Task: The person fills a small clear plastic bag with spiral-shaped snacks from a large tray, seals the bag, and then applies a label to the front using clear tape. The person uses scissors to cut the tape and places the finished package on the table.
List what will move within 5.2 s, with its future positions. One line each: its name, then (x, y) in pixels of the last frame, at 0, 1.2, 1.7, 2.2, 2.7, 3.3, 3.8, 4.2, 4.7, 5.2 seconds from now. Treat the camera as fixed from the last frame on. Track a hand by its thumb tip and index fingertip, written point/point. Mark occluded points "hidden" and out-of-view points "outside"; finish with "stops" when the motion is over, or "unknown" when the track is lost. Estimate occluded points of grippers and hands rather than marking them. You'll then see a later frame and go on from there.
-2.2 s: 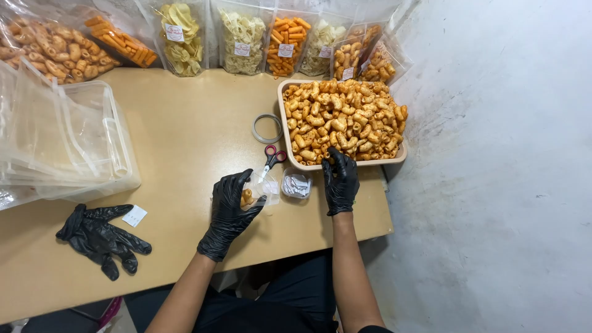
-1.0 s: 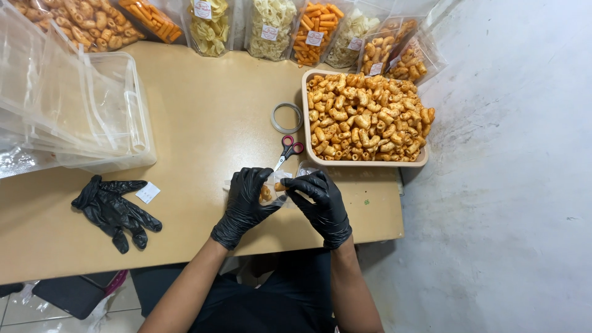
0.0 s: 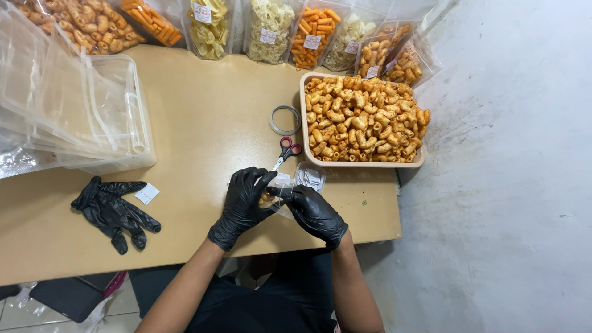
small clear plastic bag: (272, 196) (266, 184) (265, 184) (265, 183) (265, 188) (266, 201) (272, 198) (271, 199) (265, 188) (267, 188)
orange spiral snack piece: hidden hidden hidden (338, 157) (288, 185) hidden hidden hidden hidden hidden
left hand: (280, 203)/(277, 171) (270, 180)/(265, 166) (270, 181)/(265, 167) (271, 182)/(264, 165) (279, 191)/(264, 186) (277, 208)/(273, 176) (280, 208)/(278, 177) (278, 205)/(278, 175) (280, 189)/(267, 163) (283, 189)/(270, 164)
right hand: (284, 202)/(278, 199) (340, 157)/(344, 152) (335, 157)/(340, 151) (336, 157)/(337, 150) (287, 188)/(289, 176) (274, 205)/(275, 207) (277, 208)/(279, 207) (280, 202)/(281, 206) (366, 157)/(371, 147) (374, 158)/(375, 150)

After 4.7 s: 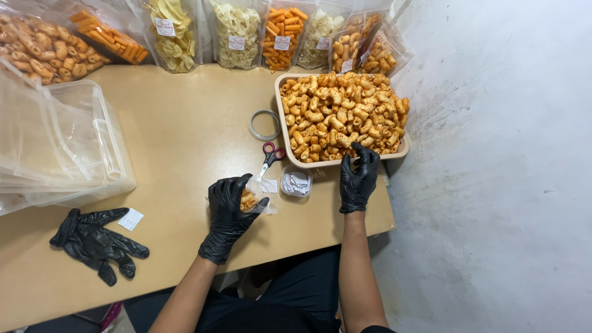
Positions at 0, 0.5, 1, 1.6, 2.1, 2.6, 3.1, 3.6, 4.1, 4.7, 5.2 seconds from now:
small clear plastic bag: (251, 199) (252, 198) (252, 200) (248, 206) (255, 201) (255, 198) (245, 197) (244, 199) (241, 208) (240, 201) (252, 205)
small clear container of paper labels: (296, 183) (296, 183) (296, 183) (296, 183) (301, 184) (284, 184) (282, 183) (274, 176) stops
small orange snack piece: hidden hidden (311, 196) (314, 193) (316, 191) (301, 188) hidden hidden hidden hidden hidden
left hand: (266, 197)/(249, 173) (269, 197)/(252, 174) (269, 199)/(249, 175) (266, 204)/(244, 185) (271, 200)/(251, 183) (272, 197)/(251, 178) (261, 196)/(239, 177) (261, 199)/(239, 181) (261, 209)/(242, 188) (245, 206)/(229, 175) (252, 217)/(245, 194)
right hand: (349, 154)/(353, 143) (357, 154)/(357, 146) (283, 194)/(289, 178) (273, 204)/(268, 199) (311, 196)/(313, 179) (296, 191)/(294, 174) (329, 152)/(325, 143) (275, 189)/(274, 176) (260, 207)/(243, 206) (254, 208)/(248, 198) (277, 213)/(273, 197)

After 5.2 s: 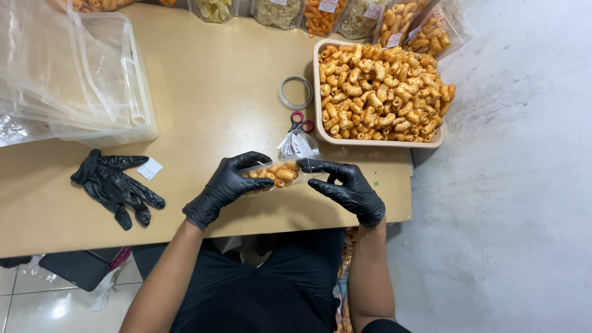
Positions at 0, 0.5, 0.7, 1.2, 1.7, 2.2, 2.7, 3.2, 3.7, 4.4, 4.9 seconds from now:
small clear plastic bag: (278, 173) (280, 153) (270, 156) (271, 157) (268, 160) (281, 166) (270, 153) (260, 140) (265, 140) (276, 152) (276, 157)
orange spiral snack piece: hidden hidden hidden hidden hidden hidden hidden hidden (364, 135) (318, 139) hidden
left hand: (274, 185)/(270, 160) (245, 145)/(247, 129) (241, 146)/(238, 129) (246, 148)/(242, 133) (237, 151)/(237, 142) (288, 184)/(281, 140) (286, 165)/(277, 136) (276, 150)/(263, 125) (280, 153)/(267, 120) (285, 165)/(280, 132) (284, 170)/(282, 142)
right hand: (304, 184)/(302, 167) (314, 159)/(308, 154) (293, 175)/(290, 163) (298, 172)/(296, 164) (296, 173)/(290, 165) (282, 176)/(276, 169) (349, 132)/(347, 123) (359, 131)/(366, 123) (355, 132)/(364, 125) (314, 144)/(321, 129) (301, 164)/(298, 155)

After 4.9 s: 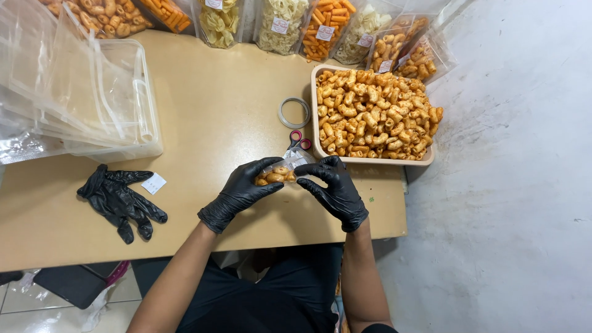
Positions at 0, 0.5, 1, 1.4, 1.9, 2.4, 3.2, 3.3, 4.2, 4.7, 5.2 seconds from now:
small clear plastic bag: (276, 174) (280, 171) (268, 166) (272, 168) (274, 169) (279, 174) (278, 186) (279, 190) (295, 171) (297, 166) (285, 166)
orange spiral snack piece: hidden hidden hidden hidden hidden (345, 137) (305, 190) (302, 196) hidden hidden hidden
left hand: (283, 186)/(281, 159) (273, 190)/(276, 148) (269, 179)/(265, 150) (272, 182)/(270, 149) (274, 183)/(273, 150) (277, 189)/(278, 156) (276, 199)/(271, 172) (275, 202)/(272, 178) (294, 180)/(287, 154) (296, 175)/(290, 149) (284, 176)/(283, 149)
right hand: (299, 180)/(296, 171) (303, 166)/(301, 166) (347, 143)/(347, 130) (337, 135)/(340, 120) (345, 143)/(343, 134) (347, 144)/(347, 128) (308, 193)/(309, 183) (305, 196)/(305, 189) (309, 176)/(313, 165) (313, 172)/(314, 164) (302, 173)/(303, 164)

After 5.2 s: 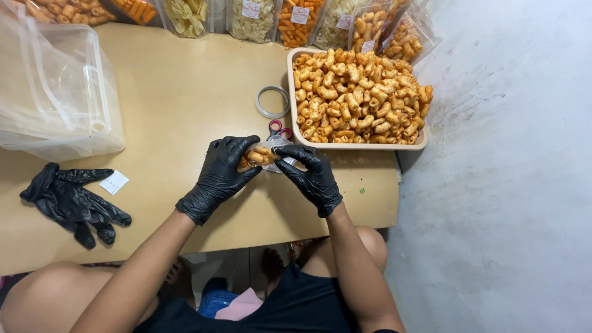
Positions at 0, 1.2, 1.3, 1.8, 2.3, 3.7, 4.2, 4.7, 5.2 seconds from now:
small clear plastic bag: (259, 155) (264, 139) (262, 138) (263, 152) (262, 168) (253, 172) (253, 151) (265, 141) (265, 144)
orange spiral snack piece: hidden hidden hidden hidden hidden hidden hidden (336, 134) (311, 132)
left hand: (260, 169)/(256, 138) (270, 152)/(264, 123) (268, 153)/(260, 124) (276, 166)/(269, 139) (267, 191)/(261, 157) (278, 186)/(273, 149) (276, 161)/(257, 125) (287, 152)/(268, 113) (284, 152)/(269, 118)
right hand: (276, 161)/(276, 150) (277, 139)/(279, 128) (277, 136)/(279, 127) (269, 147)/(266, 139) (281, 163)/(280, 155) (271, 172)/(272, 165) (343, 133)/(342, 122) (337, 135)/(337, 126) (316, 137)/(318, 124)

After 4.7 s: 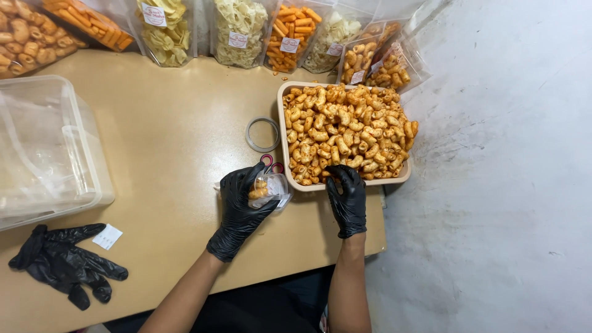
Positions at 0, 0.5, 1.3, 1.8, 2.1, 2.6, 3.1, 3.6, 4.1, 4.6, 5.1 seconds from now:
small clear plastic bag: (258, 190) (258, 193) (263, 210) (265, 209) (265, 211) (266, 194) (266, 195) (267, 207) (267, 212) (264, 206) (264, 204)
orange spiral snack piece: (327, 174) (305, 191) hidden hidden hidden hidden hidden hidden hidden hidden hidden
orange spiral snack piece: hidden hidden hidden hidden hidden hidden (338, 178) (281, 204) hidden hidden hidden
left hand: (279, 198)/(260, 163) (277, 198)/(262, 169) (284, 221)/(282, 185) (289, 218)/(284, 188) (285, 218)/(284, 189) (286, 205)/(271, 162) (290, 208)/(275, 167) (286, 218)/(279, 183) (290, 221)/(283, 187) (287, 218)/(277, 180) (285, 217)/(276, 177)
right hand: (327, 175)/(328, 166) (310, 195)/(312, 186) (287, 213)/(280, 212) (281, 215)/(275, 210) (282, 213)/(278, 211) (338, 174)/(338, 167) (333, 178)/(342, 167) (288, 207)/(287, 199) (283, 210)/(281, 206) (298, 200)/(295, 193) (298, 174)/(301, 160)

